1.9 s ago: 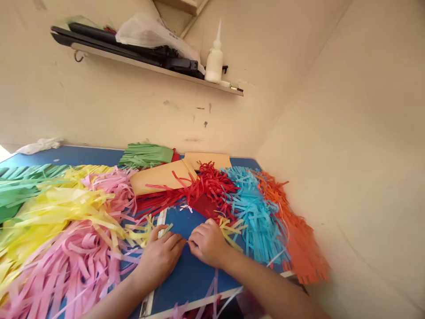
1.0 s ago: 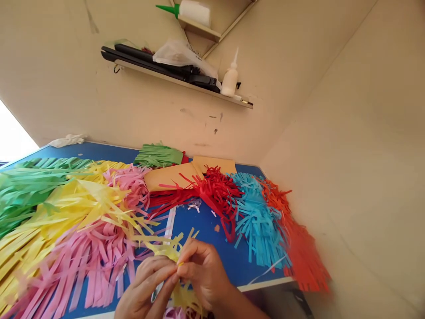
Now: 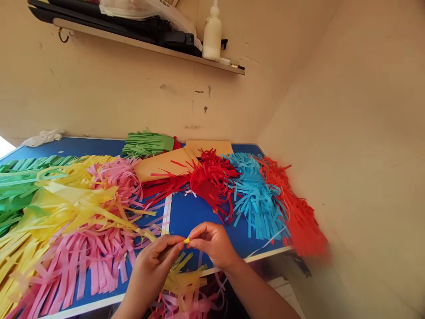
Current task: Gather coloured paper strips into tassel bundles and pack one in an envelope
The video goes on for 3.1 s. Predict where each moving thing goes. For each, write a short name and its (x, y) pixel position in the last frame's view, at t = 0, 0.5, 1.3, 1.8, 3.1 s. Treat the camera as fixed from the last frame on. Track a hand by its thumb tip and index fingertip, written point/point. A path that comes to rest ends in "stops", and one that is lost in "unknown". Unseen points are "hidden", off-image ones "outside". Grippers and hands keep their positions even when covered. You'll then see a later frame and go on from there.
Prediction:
yellow paper tassel: (182, 275) (185, 273) (173, 254) (192, 230) (204, 245)
left hand: (183, 243)/(185, 243) (190, 244)/(190, 247) (143, 213)/(134, 215) (204, 248)/(211, 235) (208, 247)/(209, 253)
right hand: (186, 246)/(191, 240) (188, 247)/(192, 244) (202, 244)/(201, 251) (207, 242)/(207, 247) (213, 246)/(215, 252)

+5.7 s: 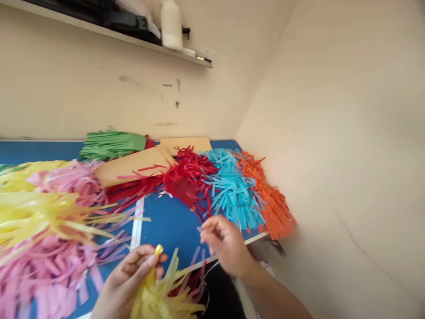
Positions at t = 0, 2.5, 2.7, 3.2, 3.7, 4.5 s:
yellow paper tassel: (158, 291) outside stops
left hand: (156, 258)/(151, 256) (59, 279)/(93, 261) (82, 258)/(81, 265) (36, 258)/(51, 242) outside outside
right hand: (207, 225)/(207, 226) (229, 210)/(230, 204) (106, 284)/(112, 259) outside/(98, 307) outside outside/(97, 317)

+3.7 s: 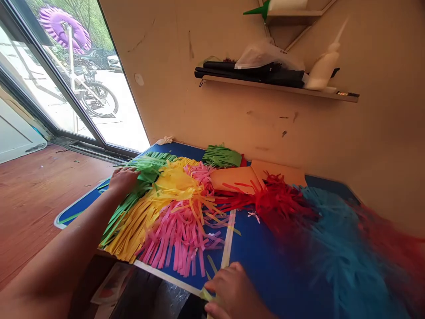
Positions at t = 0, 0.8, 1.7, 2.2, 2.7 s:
green paper tassel: (138, 173) (133, 160) (205, 213) (210, 235) (216, 235)
left hand: (146, 177)/(144, 172) (132, 150)/(123, 147) (196, 233)/(201, 232) (212, 232)/(211, 232) (224, 243)/(215, 246)
right hand: (205, 315)/(204, 293) (210, 305)/(208, 290) (199, 218)/(209, 223) (209, 244)/(212, 242) (211, 249)/(218, 244)

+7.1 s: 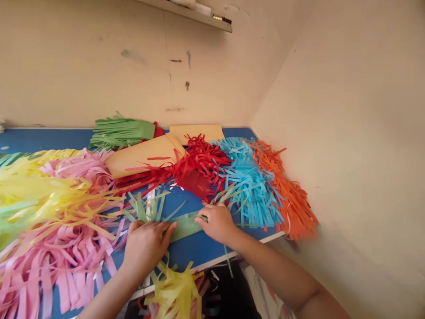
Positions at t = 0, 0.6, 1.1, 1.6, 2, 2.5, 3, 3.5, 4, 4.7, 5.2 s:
green paper tassel: (186, 225) (188, 223) (188, 223) (187, 218) (188, 217) (188, 213) (189, 218) (188, 219) (189, 213) (188, 209) (186, 216)
left hand: (175, 224)/(168, 233) (178, 217)/(168, 224) (181, 232)/(183, 228) (176, 223)/(172, 225) (176, 216)/(166, 227) (182, 219)/(181, 218) (167, 228)/(175, 225) (171, 221)/(168, 227) (177, 221)/(182, 223) (182, 213)/(183, 216) (170, 220)/(172, 221)
right hand: (196, 218)/(199, 220) (199, 215)/(203, 217) (202, 232)/(193, 221) (200, 213)/(203, 214) (200, 210)/(207, 210) (196, 211)/(199, 214) (201, 213)/(203, 215) (203, 212)/(206, 212) (197, 213)/(199, 215) (191, 212)/(194, 209) (201, 213)/(202, 213)

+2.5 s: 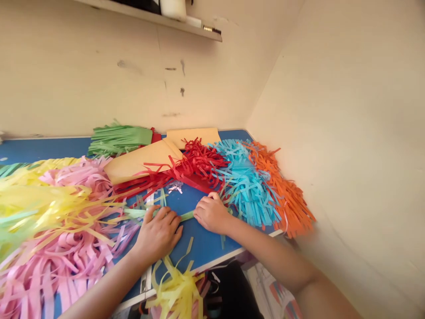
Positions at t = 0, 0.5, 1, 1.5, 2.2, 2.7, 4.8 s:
green paper tassel: (187, 216) (188, 221) (187, 222) (188, 216) (187, 212) (185, 219) (119, 304)
left hand: (181, 222)/(181, 221) (167, 231)/(174, 228) (170, 224)/(167, 230) (177, 224)/(181, 226) (181, 216)/(182, 219) (170, 223)/(172, 225) (74, 290)/(98, 278)
right hand: (194, 214)/(198, 216) (200, 216)/(202, 217) (202, 215)/(205, 214) (196, 216)/(198, 217) (190, 215)/(193, 212) (200, 216)/(201, 215) (152, 217)/(154, 220)

